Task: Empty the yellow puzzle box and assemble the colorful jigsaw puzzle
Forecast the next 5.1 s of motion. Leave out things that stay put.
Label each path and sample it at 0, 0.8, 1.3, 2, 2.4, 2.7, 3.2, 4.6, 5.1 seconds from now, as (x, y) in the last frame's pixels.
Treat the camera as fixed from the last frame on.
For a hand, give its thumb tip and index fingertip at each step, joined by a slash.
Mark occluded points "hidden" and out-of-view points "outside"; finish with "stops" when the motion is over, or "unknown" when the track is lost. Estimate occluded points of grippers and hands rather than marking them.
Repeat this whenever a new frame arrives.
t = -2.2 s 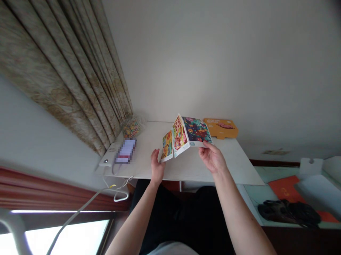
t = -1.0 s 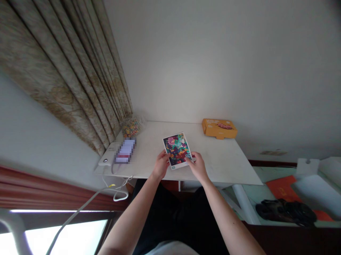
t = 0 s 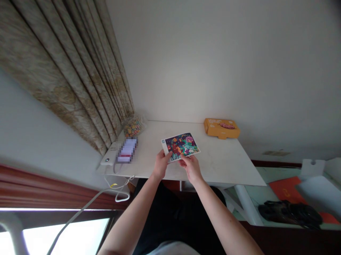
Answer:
colorful folded picture leaflet: (181, 146) (160, 147) (152, 145) (153, 144) stops
yellow puzzle box: (222, 128) (222, 128) (222, 128) (222, 128) (221, 127) (220, 130) (219, 133) (198, 148) (199, 150)
left hand: (172, 151)/(170, 149) (149, 151)/(146, 142) (159, 153)/(161, 149) (163, 152)/(164, 147) (187, 161)/(188, 156) (187, 158)/(187, 152) (187, 158)/(187, 152) (180, 154)/(183, 145) (180, 153)/(182, 145)
right hand: (181, 153)/(183, 154) (171, 154)/(173, 147) (163, 152)/(161, 150) (173, 152)/(170, 149) (219, 136)/(227, 136) unknown

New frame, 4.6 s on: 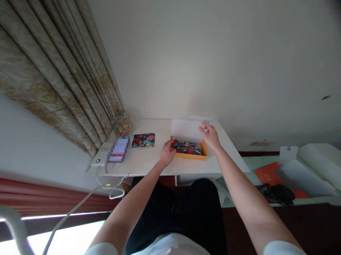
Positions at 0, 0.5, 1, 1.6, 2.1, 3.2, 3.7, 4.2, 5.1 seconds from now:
yellow puzzle box: (189, 143) (190, 145) (194, 146) (196, 133) (177, 130) (203, 127) (202, 131) (200, 135) (213, 123)
pile of jigsaw pieces: (188, 147) (188, 148) (192, 147) (190, 139) (176, 143) stops
left hand: (173, 150)/(175, 142) (172, 149)/(174, 141) (173, 139)/(174, 135) (180, 139)/(180, 134) (180, 141)/(176, 134) (175, 146)/(176, 142) (166, 147)/(168, 144) (169, 149)/(170, 146) (167, 147)/(167, 144)

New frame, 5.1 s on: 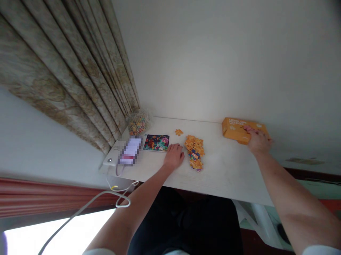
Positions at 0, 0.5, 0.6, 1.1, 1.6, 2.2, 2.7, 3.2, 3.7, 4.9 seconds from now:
left hand: (182, 153)/(183, 149) (178, 152)/(182, 147) (177, 149)/(181, 144) (183, 133)/(180, 128) (181, 137)/(179, 130) (180, 155)/(183, 156) (186, 160)/(188, 156) (192, 160)/(196, 155) (185, 151)/(186, 143) (186, 159)/(187, 152)
right hand: (253, 135)/(249, 130) (211, 157)/(215, 152) (206, 159)/(209, 152) (195, 164)/(196, 153) (196, 164)/(197, 154) (197, 164)/(202, 154) (195, 158)/(197, 151) (197, 158)/(197, 154) (195, 157)/(200, 150) (198, 155)/(200, 149)

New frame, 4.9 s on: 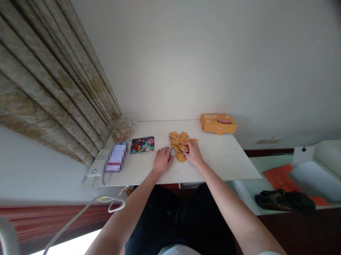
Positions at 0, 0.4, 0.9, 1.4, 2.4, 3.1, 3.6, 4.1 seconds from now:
left hand: (172, 156)/(173, 150) (173, 155)/(173, 150) (171, 153)/(171, 149) (175, 148)/(171, 141) (165, 148)/(163, 144) (185, 159)/(183, 157) (181, 156)/(184, 150) (176, 153)/(177, 153)
right hand: (183, 150)/(184, 145) (181, 145)/(179, 138) (187, 134)/(188, 133) (175, 147)/(173, 147) (193, 146)/(194, 143) (198, 147)/(199, 146) (195, 151)/(193, 150) (191, 162)/(186, 162)

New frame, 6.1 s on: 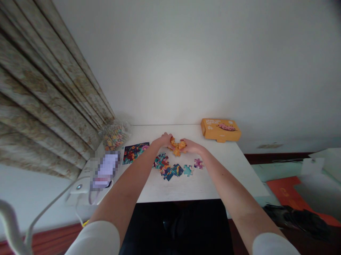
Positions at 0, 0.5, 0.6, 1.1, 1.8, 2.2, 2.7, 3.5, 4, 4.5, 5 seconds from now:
left hand: (173, 150)/(172, 139) (171, 150)/(171, 144) (169, 151)/(170, 146) (171, 150)/(172, 146) (171, 137)/(173, 134) (163, 139)/(167, 138) (162, 142)/(168, 137) (164, 163)/(164, 157) (167, 165)/(167, 157) (167, 165)/(166, 156) (175, 158)/(174, 151)
right hand: (180, 151)/(179, 141) (176, 156)/(180, 144) (175, 157)/(179, 146) (177, 155)/(178, 147) (177, 138)/(177, 136) (182, 141)/(179, 139) (179, 144)/(180, 138) (175, 149)/(172, 146) (185, 160)/(183, 149) (183, 165)/(185, 155) (184, 156)/(187, 149)

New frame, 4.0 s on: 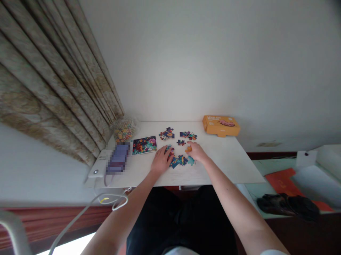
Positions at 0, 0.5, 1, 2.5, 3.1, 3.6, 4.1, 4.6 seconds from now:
pile of jigsaw pieces: (178, 148) (179, 148) (181, 144) (172, 142) (176, 139) (178, 135) (178, 132) (177, 130)
left hand: (172, 156)/(171, 148) (172, 156)/(171, 148) (179, 150)/(178, 144) (158, 143)/(161, 138) (176, 152)/(173, 143) (178, 139)/(175, 133) (176, 144)/(174, 137) (181, 144)/(183, 140)
right hand: (188, 152)/(186, 143) (187, 156)/(188, 148) (188, 148)/(190, 143) (181, 141)/(183, 135) (176, 143)/(176, 136) (182, 137)/(180, 134) (184, 135)/(186, 131) (182, 136)/(184, 131)

